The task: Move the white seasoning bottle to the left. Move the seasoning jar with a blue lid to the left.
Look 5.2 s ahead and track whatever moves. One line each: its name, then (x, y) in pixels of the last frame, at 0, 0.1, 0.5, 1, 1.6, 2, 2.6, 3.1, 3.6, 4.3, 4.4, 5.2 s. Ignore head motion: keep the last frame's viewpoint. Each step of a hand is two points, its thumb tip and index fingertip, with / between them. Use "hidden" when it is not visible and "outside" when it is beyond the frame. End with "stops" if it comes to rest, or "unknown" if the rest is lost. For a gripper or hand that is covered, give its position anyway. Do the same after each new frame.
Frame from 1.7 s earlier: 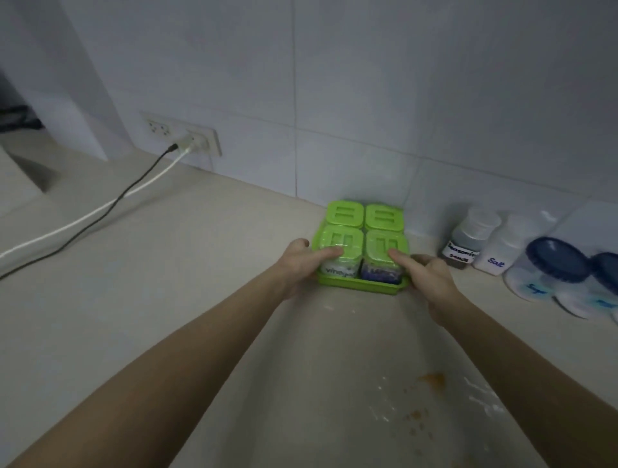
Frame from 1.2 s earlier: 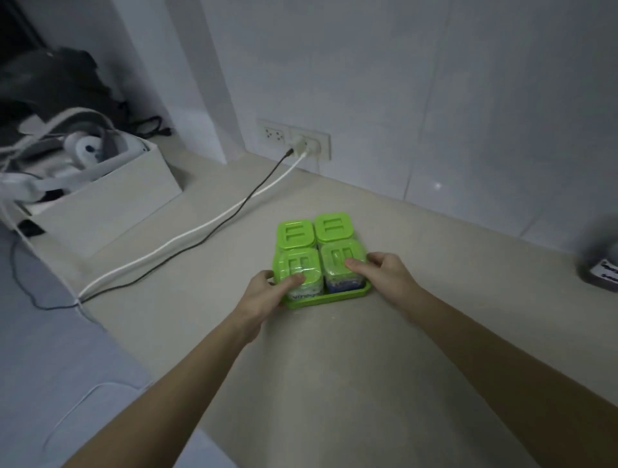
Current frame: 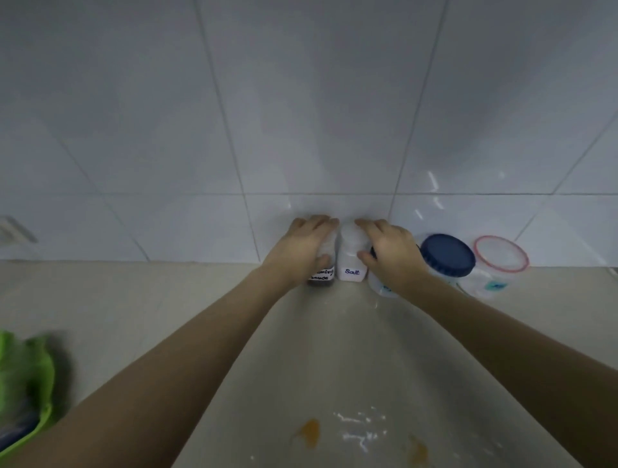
clear bottle of dark seasoning: (323, 261) (323, 260) (298, 265) (115, 320) (81, 326) (65, 341) (56, 319) stops
white salt bottle: (352, 254) (353, 254) (344, 257) (178, 287) (100, 301) (97, 295) stops
jar with blue lid: (384, 280) (384, 280) (384, 280) (384, 280) (384, 280) (384, 280) (392, 263) (374, 271) (147, 340) (83, 357) (83, 363) (83, 363)
jar with blue lid: (445, 259) (445, 259) (445, 259) (445, 259) (445, 259) (445, 259) (430, 265) (416, 276) (219, 315) (140, 330) stops
left hand: (324, 255)/(333, 218) (324, 251)/(334, 223) (292, 259)/(293, 234) (96, 312)/(99, 279) (41, 321)/(48, 285) (44, 304)/(40, 277) (376, 279)/(371, 241) (391, 277)/(376, 245) (147, 356)/(130, 317) (58, 379)/(37, 351) (40, 413)/(35, 385) (404, 340)/(389, 320)
right hand: (364, 253)/(361, 223) (360, 249)/(367, 222) (338, 253)/(349, 226) (170, 285)/(171, 251) (88, 296)/(83, 266) (175, 275)/(168, 249) (434, 273)/(428, 230) (424, 284)/(413, 241) (211, 338)/(194, 294) (125, 365)/(121, 304) (140, 366)/(144, 305) (464, 277)/(484, 240)

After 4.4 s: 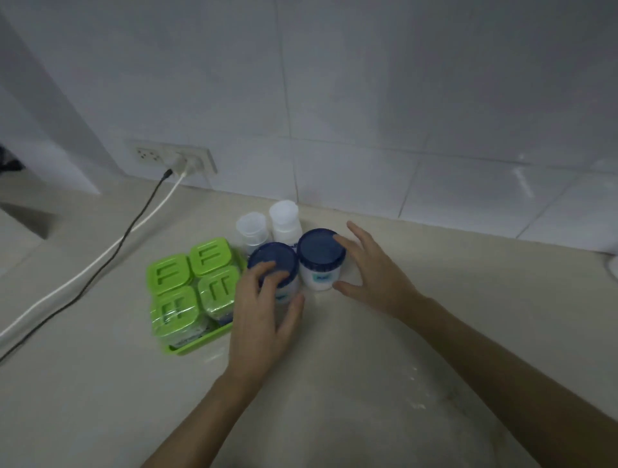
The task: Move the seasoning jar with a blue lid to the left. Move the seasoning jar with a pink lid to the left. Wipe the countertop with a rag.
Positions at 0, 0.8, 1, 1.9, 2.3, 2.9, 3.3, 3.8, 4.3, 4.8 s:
jar with pink lid: hidden outside outside (380, 300) (323, 291) (319, 297) stops
left hand: (297, 296)/(284, 277) (562, 311)/(539, 292) (562, 311)/(537, 290) (330, 352)/(330, 338) (299, 363)/(300, 345) (364, 466)/(366, 441) outside outside outside outside/(459, 453)
right hand: (335, 282)/(337, 236) outside outside (366, 330)/(382, 280) (296, 319)/(321, 274) outside/(454, 432) outside outside outside outside

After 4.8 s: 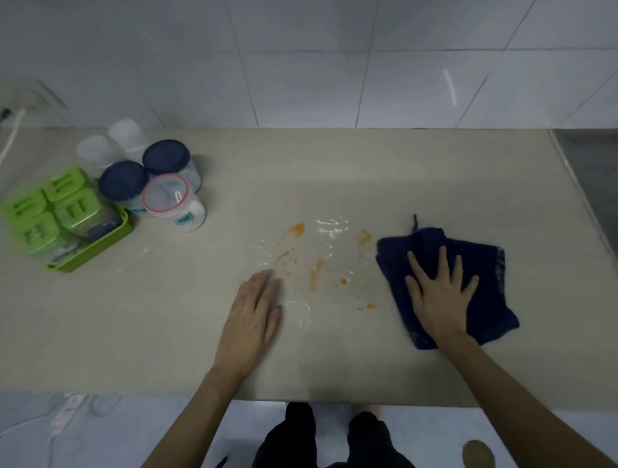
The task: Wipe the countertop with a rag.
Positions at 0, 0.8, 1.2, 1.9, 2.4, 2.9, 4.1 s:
dark blue rag: (447, 287) (326, 311) (317, 288) (320, 263) (324, 268) (385, 262) (404, 277)
left hand: (276, 308)/(275, 282) (222, 285)/(218, 263) (215, 283)/(211, 260) (245, 289)/(232, 259) (263, 278)/(252, 249) (316, 278)/(306, 252) (321, 277)/(310, 250)
right hand: (410, 278)/(413, 256) (279, 303)/(283, 275) (269, 284)/(269, 257) (287, 255)/(283, 239) (299, 266)/(293, 247) (362, 255)/(360, 236) (386, 285)/(379, 261)

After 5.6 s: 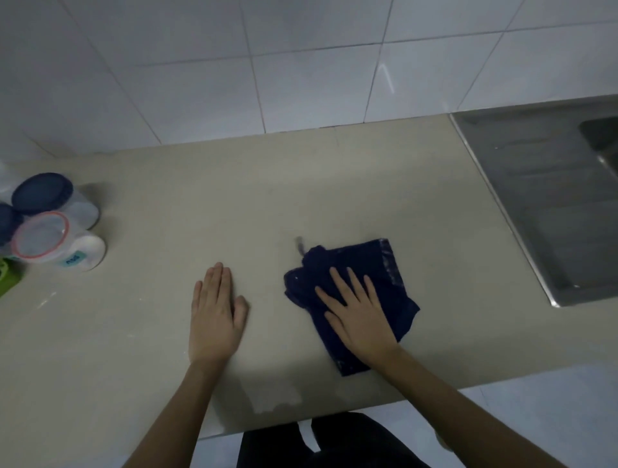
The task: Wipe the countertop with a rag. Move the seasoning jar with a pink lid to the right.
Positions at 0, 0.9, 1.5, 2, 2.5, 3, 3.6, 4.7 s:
jar with pink lid: (56, 241) (56, 241) (56, 241) (56, 241) (56, 241) (73, 239) (291, 146) (343, 109)
dark blue rag: (351, 299) (393, 306) (480, 312) (430, 309) hidden hidden hidden hidden
left hand: (239, 297)/(224, 271) (301, 308)/(291, 276) (314, 314)/(307, 285) (182, 313)/(170, 290) (81, 309)/(67, 294) (84, 313)/(72, 298) (254, 207)/(250, 193) (237, 196)/(229, 181)
right hand: (331, 310)/(324, 287) (364, 313)/(362, 287) (443, 307)/(444, 287) (268, 293)/(260, 278) (57, 280)/(53, 226) (56, 263)/(55, 221) (278, 160)/(289, 126) (282, 138)/(290, 113)

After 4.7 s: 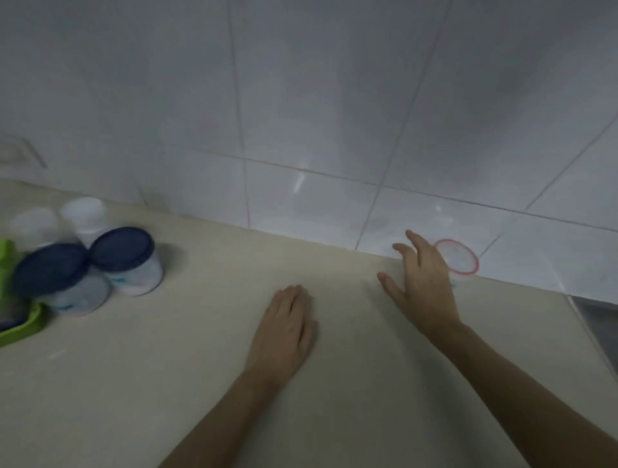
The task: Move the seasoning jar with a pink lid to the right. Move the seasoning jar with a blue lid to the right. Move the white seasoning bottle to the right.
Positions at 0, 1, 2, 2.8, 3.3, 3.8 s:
clear bottle of dark seasoning: (39, 229) (39, 229) (39, 229) (39, 229) (39, 229) (57, 253)
white salt bottle: (87, 218) (87, 218) (87, 218) (87, 218) (87, 218) (82, 237)
jar with blue lid: (62, 279) (71, 278) (355, 251) stops
jar with blue lid: (127, 260) (142, 262) (389, 258) (408, 260) stops
left hand: (310, 322)/(306, 298) (61, 295)/(60, 254) (372, 263)/(349, 231) (303, 271)/(300, 252) (79, 241)/(88, 233) (33, 240)/(36, 209)
right hand: (383, 274)/(399, 250) (109, 277)/(123, 242) (387, 267)/(402, 244) (371, 285)/(380, 263) (179, 267)/(183, 242) (61, 230)/(47, 203)

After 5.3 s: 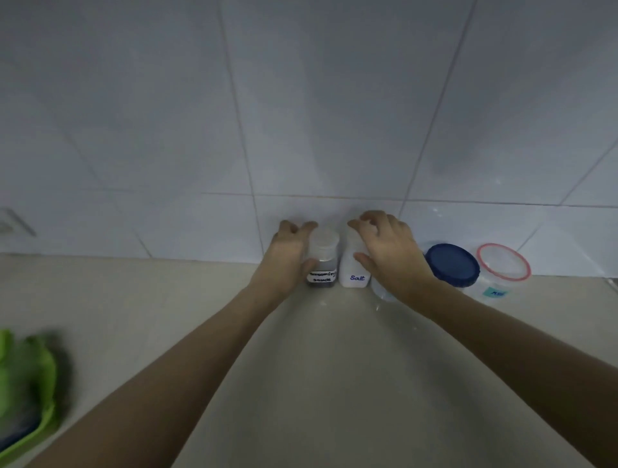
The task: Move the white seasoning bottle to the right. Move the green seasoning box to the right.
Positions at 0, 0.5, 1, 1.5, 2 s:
green seasoning box: (23, 391) (23, 391) (42, 380) (177, 333) (264, 285)
left hand: (313, 261)/(314, 226) (73, 341)/(78, 323) outside (63, 376)/(30, 349) (212, 292)/(193, 284)
right hand: (366, 267)/(358, 235) (168, 344)/(176, 324) outside/(28, 390) (143, 364)/(153, 368) (259, 291)/(272, 299)

